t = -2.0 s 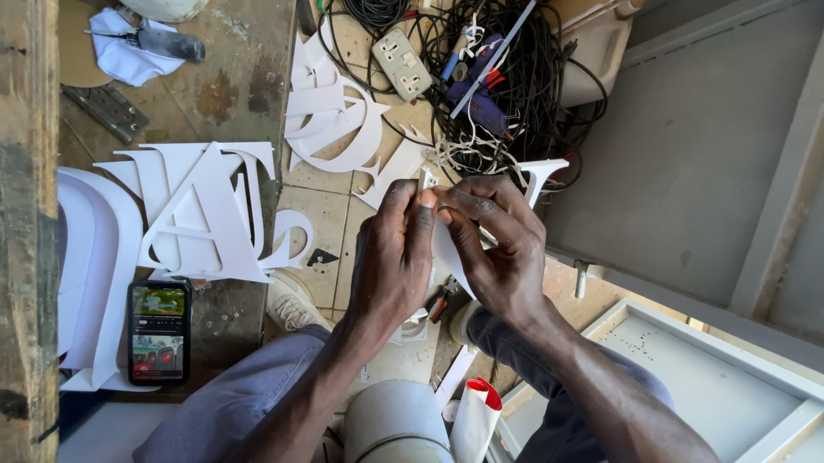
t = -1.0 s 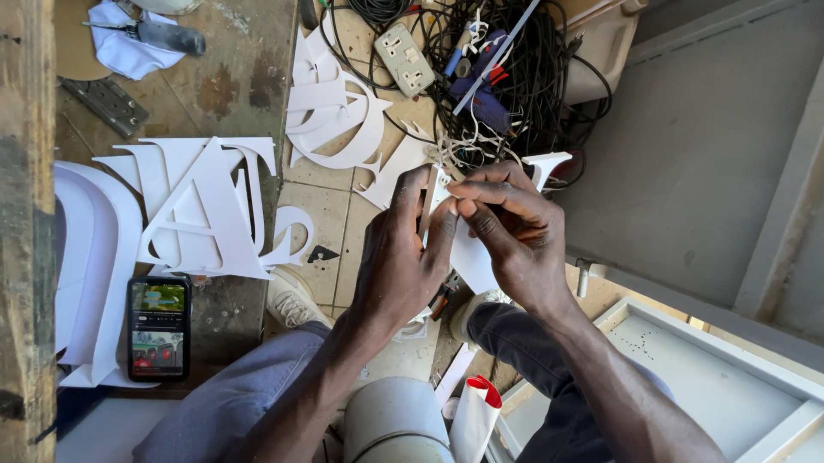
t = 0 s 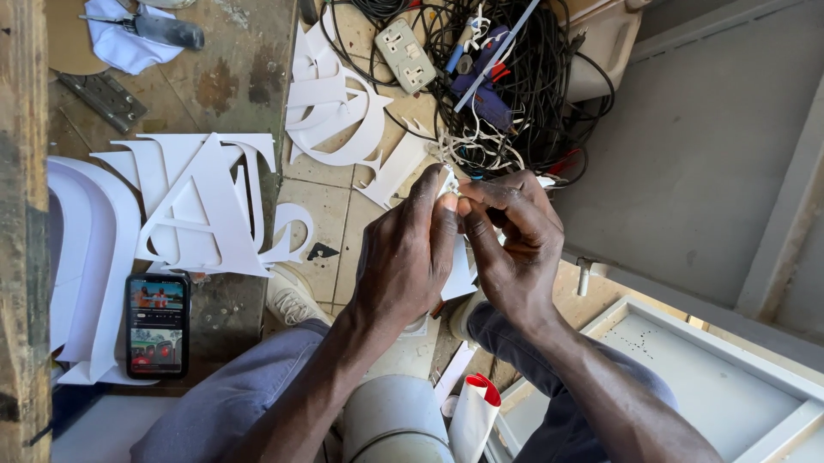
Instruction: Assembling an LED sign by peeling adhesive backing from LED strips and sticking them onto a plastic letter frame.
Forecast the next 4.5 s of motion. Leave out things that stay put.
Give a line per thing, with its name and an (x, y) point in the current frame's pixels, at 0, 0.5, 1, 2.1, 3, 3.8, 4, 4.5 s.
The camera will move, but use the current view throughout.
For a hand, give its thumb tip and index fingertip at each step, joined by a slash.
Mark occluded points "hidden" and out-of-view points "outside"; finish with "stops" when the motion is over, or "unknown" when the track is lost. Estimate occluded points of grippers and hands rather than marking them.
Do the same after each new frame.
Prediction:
white plastic letter N: (460, 257) (450, 248) (448, 244) (444, 233) (445, 255) (445, 265) stops
white LED strip: (455, 188) (435, 174) (432, 169) (426, 168) (473, 185) (477, 184) (478, 185) (464, 184)
left hand: (450, 198)/(446, 164) (427, 188)/(443, 169) (418, 174)/(442, 163) (422, 164)/(438, 147) (447, 193)/(450, 185) (462, 202)/(473, 186) (464, 204)/(472, 187) (447, 190)/(460, 181)
right hand: (466, 200)/(464, 185) (464, 206)/(445, 188) (457, 220)/(436, 190) (442, 215)/(435, 182) (471, 195)/(474, 161) (501, 183)/(484, 172) (506, 186)/(485, 176) (480, 187)/(462, 167)

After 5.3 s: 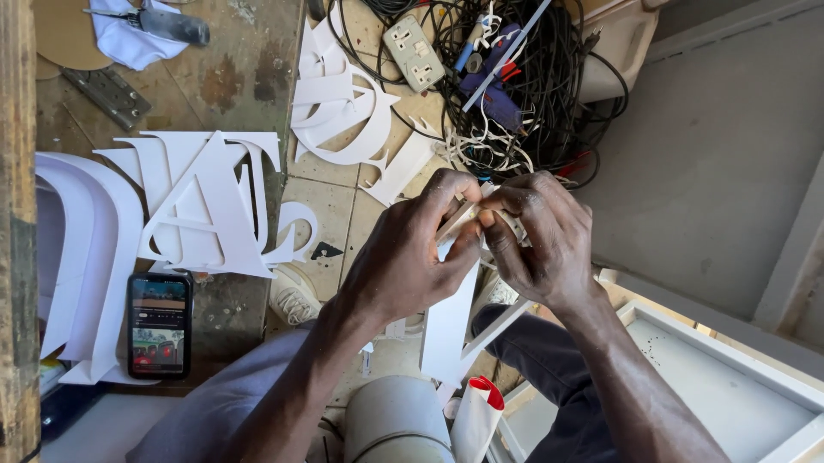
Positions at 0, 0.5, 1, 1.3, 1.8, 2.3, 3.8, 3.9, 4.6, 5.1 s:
white plastic letter N: (453, 293) (456, 277) (453, 259) (454, 245) (457, 231) (452, 237) (397, 167) (410, 174) (443, 200) (505, 146)
white LED strip: (463, 216) (465, 195) (448, 176) (444, 174) (439, 172) (443, 177) (391, 163) (404, 168) (437, 189) (512, 132)
left hand: (468, 227)/(483, 203) (460, 210)/(467, 187) (430, 182)/(441, 158) (425, 179)/(428, 140) (427, 173)/(439, 156) (442, 169)/(451, 171) (346, 104)/(353, 110) (373, 116)/(376, 117) (420, 130)/(429, 136) (496, 236)/(459, 179)
right hand: (485, 212)/(480, 205) (483, 208)/(474, 191) (474, 218)/(456, 196) (466, 218)/(445, 190) (466, 217)/(446, 185) (468, 224)/(440, 192) (430, 239)/(418, 194) (435, 227)/(435, 188) (444, 204)/(432, 176) (515, 146)/(502, 113)

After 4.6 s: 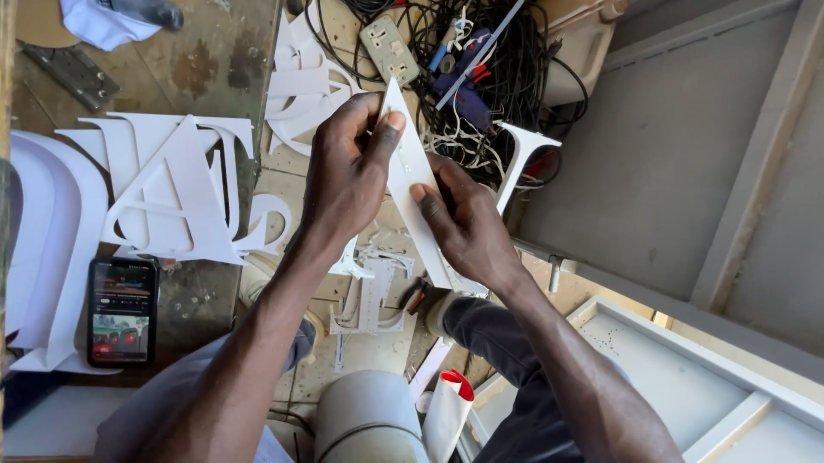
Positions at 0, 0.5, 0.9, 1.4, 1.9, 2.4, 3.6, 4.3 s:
white plastic letter N: (415, 184) (472, 133) (411, 123) (362, 112) (349, 103) (380, 99) (391, 93) (405, 85)
white LED strip: (409, 174) (478, 121) (413, 123) (362, 109) (346, 100) (379, 98) (390, 93) (404, 85)
left hand: (394, 116)/(402, 124) (462, 215)/(430, 165) (423, 143)/(436, 140) (375, 119)/(379, 111) (362, 115)/(357, 94) (405, 133)/(420, 136) (424, 161)/(408, 139) (421, 122)/(428, 147)
right hand: (415, 186)/(405, 161) (480, 133)/(469, 105) (458, 172)/(450, 151) (430, 206)/(420, 187) (459, 207)/(465, 213) (423, 205)/(431, 207) (423, 206)/(446, 176) (426, 200)/(447, 165)

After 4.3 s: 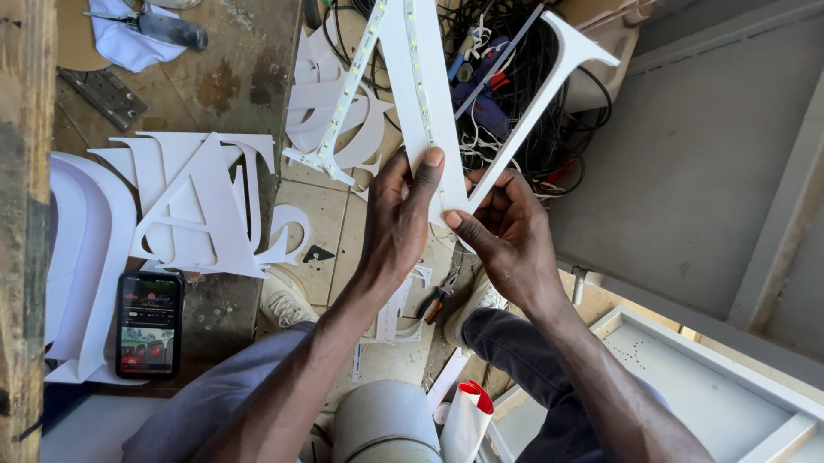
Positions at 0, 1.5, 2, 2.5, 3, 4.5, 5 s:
white plastic letter N: (425, 100) (446, 89) (405, 78) (404, 74) (417, 75) (470, 90) (384, 60)
white LED strip: (424, 100) (446, 89) (407, 85) (407, 83) (419, 84) (467, 96) (383, 78)
left hand: (442, 140)/(449, 163) (458, 156)/(456, 165) (451, 160)/(438, 156) (437, 154)/(423, 146) (446, 162)/(434, 139) (454, 188)/(431, 88) (394, 143)/(341, 54)
right hand: (446, 215)/(467, 179) (460, 206)/(473, 176) (455, 204)/(462, 163) (455, 205)/(458, 186) (467, 198)/(472, 185) (459, 203)/(451, 207) (497, 236)/(501, 247)

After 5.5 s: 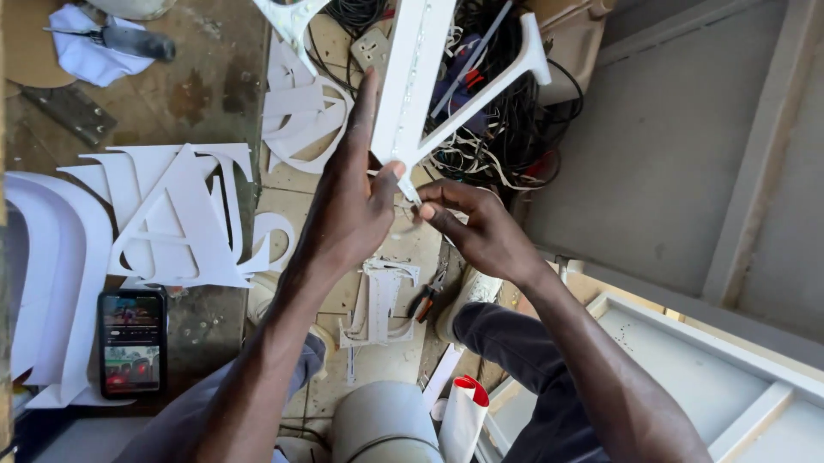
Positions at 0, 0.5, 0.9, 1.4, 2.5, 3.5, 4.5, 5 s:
white plastic letter N: (417, 62) (414, 67) (453, 75) (458, 75) (502, 140) (518, 147) (433, 78) (484, 101)
white LED strip: (413, 71) (411, 76) (450, 82) (454, 82) (502, 145) (519, 151) (432, 85) (486, 106)
left hand: (392, 167)/(367, 70) (399, 167)/(366, 84) (402, 176)/(403, 99) (406, 170)/(406, 103) (420, 185)/(441, 144) (410, 207)/(441, 161) (417, 176)/(413, 135) (422, 186)/(432, 139)
right hand: (419, 208)/(406, 206) (427, 219)/(418, 201) (431, 211)/(426, 203) (446, 207)/(423, 200) (436, 208)/(438, 201) (441, 208)/(438, 189) (441, 202)/(423, 196) (436, 212)/(420, 212)

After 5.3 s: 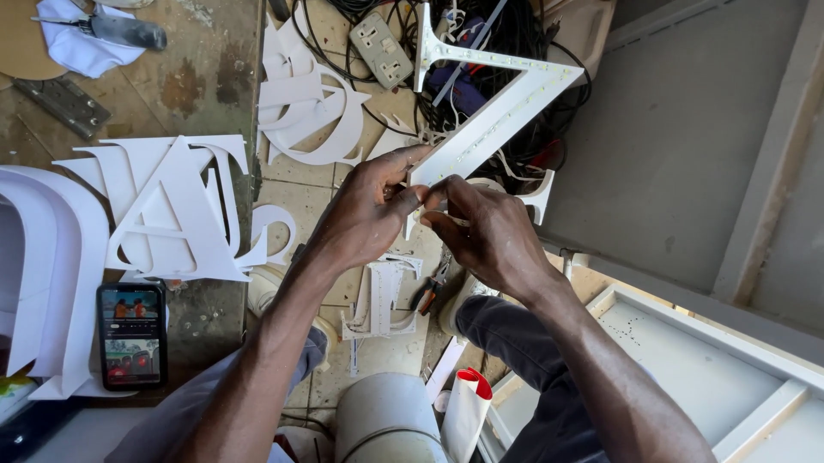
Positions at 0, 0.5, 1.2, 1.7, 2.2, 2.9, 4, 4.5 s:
white plastic letter N: (496, 122) (507, 139) (511, 134) (503, 129) (491, 120) (481, 100) (479, 93) (484, 100)
white LED strip: (497, 126) (508, 141) (514, 135) (503, 130) (491, 122) (481, 101) (477, 96) (481, 106)
left hand: (426, 186)/(441, 137) (425, 207)/(446, 151) (416, 211)/(439, 144) (414, 198)/(428, 137) (420, 190)/(422, 129) (423, 184)/(418, 123) (405, 187)/(411, 114) (409, 193)/(418, 120)
right hand: (430, 215)/(428, 205) (429, 231)/(437, 201) (443, 206)/(442, 197) (446, 202)/(438, 195) (447, 193)/(437, 193) (460, 193)/(436, 202) (457, 187)/(449, 181) (460, 192)/(449, 185)

